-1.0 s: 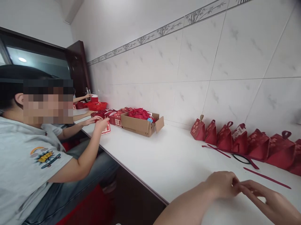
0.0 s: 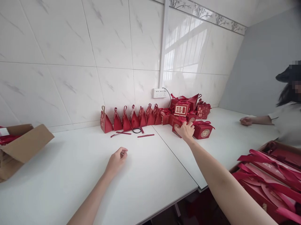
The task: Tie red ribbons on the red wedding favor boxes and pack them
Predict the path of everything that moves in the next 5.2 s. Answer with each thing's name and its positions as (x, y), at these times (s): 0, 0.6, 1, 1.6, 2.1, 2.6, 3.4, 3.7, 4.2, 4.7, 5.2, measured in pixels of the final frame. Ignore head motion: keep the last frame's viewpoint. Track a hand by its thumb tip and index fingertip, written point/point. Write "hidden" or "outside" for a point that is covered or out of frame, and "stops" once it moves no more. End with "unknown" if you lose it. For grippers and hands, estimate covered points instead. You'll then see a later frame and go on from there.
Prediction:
red hexagonal favor box with gold emblem and bow: (179, 129) (131, 138) (128, 144) (138, 155) (137, 161) (136, 150) (131, 147) (133, 144) stops
left hand: (126, 154)/(127, 154) (116, 146)/(116, 141) (122, 152)/(119, 140) (117, 147)/(125, 147) (125, 151)/(130, 144) (134, 165)/(127, 139) (128, 153)/(123, 158) (131, 154)/(128, 157) stops
right hand: (176, 127)/(183, 124) (132, 147)/(137, 128) (134, 153)/(138, 135) (141, 137)/(140, 140) (140, 141)/(138, 144) (146, 134)/(142, 139) (137, 142)/(144, 148) (141, 138)/(145, 144) (141, 137)/(141, 143) (138, 140)/(143, 141) (137, 141)/(142, 145)

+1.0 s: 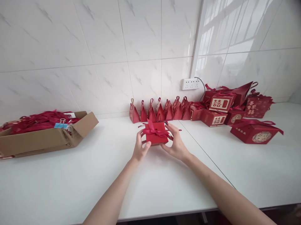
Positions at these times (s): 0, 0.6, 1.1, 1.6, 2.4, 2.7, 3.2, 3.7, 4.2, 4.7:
red hexagonal favor box with gold emblem and bow: (156, 134) (165, 146) (164, 152) (163, 141) (158, 137) stops
left hand: (150, 140)/(146, 129) (145, 135)/(152, 136) (152, 140)/(156, 135) (161, 155)/(154, 129) (156, 142)/(151, 147) (158, 144)/(155, 146) (159, 144)/(156, 148) (158, 144)/(154, 147) (157, 144)/(154, 147) (149, 134)/(146, 140)
right hand: (161, 144)/(167, 126) (169, 128)/(167, 132) (167, 132)/(165, 136) (174, 126)/(169, 131) (164, 133)/(172, 140) (168, 130)/(172, 136) (168, 128)/(169, 135) (166, 131)/(170, 133) (165, 132)/(170, 137) (167, 131)/(171, 135)

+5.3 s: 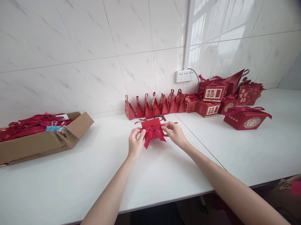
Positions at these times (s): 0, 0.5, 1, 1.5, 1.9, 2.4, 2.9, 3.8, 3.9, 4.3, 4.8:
left hand: (144, 130)/(144, 135) (142, 129)/(144, 134) (141, 131)/(143, 136) (142, 132)/(141, 135) (142, 131)/(142, 134) (142, 131)/(141, 135) (143, 131)/(142, 135) (135, 128)/(139, 129) (140, 129)/(141, 126) (147, 135)/(143, 123) (155, 144)/(144, 125)
right hand: (162, 126)/(165, 130) (162, 125)/(166, 130) (162, 124)/(164, 130) (160, 125)/(163, 132) (162, 125)/(164, 131) (162, 125)/(164, 131) (162, 125)/(164, 130) (158, 134)/(158, 123) (160, 133)/(157, 125) (165, 132)/(158, 125) (172, 139)/(163, 132)

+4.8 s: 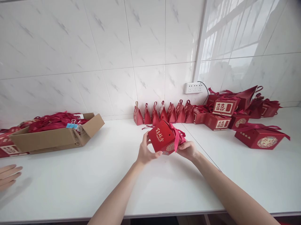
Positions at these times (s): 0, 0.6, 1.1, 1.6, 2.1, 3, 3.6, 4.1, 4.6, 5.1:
red hexagonal favor box with gold emblem and bow: (164, 138) (165, 138) (164, 135) (162, 137) (158, 140) (160, 139) (171, 145) hidden hidden outside
left hand: (163, 151)/(153, 131) (164, 154)/(152, 130) (156, 139)/(151, 132) (152, 140)/(147, 129) (144, 133)/(145, 135) (158, 145)/(158, 147) (142, 135)/(142, 139) outside unknown
right hand: (180, 149)/(172, 140) (179, 145)/(171, 136) (175, 132)/(164, 135) (166, 144)/(170, 125) (163, 151)/(166, 129) (164, 151)/(167, 128) (180, 168)/(190, 136) unknown

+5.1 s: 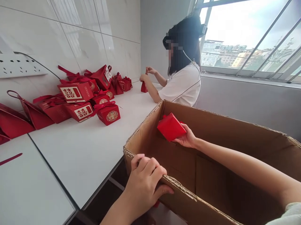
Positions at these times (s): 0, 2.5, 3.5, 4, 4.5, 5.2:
red hexagonal favor box with gold emblem and bow: (108, 113) (108, 113) (96, 126) outside outside hidden
left hand: (173, 184)/(164, 175) outside outside unknown
right hand: (179, 124)/(173, 127) (95, 157)/(104, 156) (83, 131)/(97, 113) outside outside outside

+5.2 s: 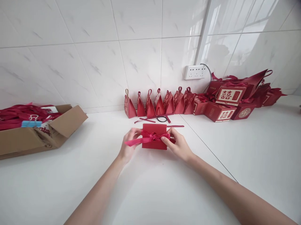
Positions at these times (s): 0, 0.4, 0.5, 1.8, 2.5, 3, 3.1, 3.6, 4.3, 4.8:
red hexagonal favor box with gold emblem and bow: (154, 136) (155, 137) (155, 137) (156, 138) (153, 137) (149, 137) (149, 137) (148, 140) (147, 137) (150, 140)
left hand: (137, 128)/(142, 135) (151, 140)/(145, 136) (151, 140)/(145, 135) (146, 136)/(142, 146) (144, 135)/(139, 144) (149, 137)/(139, 125) (150, 138)/(138, 123) (152, 138)/(143, 128) (150, 135)/(139, 128) (154, 138)/(142, 129)
right hand: (163, 137)/(169, 140) (164, 133)/(169, 139) (163, 133)/(169, 139) (167, 130)/(169, 135) (163, 134)/(166, 134) (160, 139)/(163, 137) (159, 139)/(164, 139) (157, 140)/(165, 145) (160, 160)/(166, 167) (161, 136)/(172, 147)

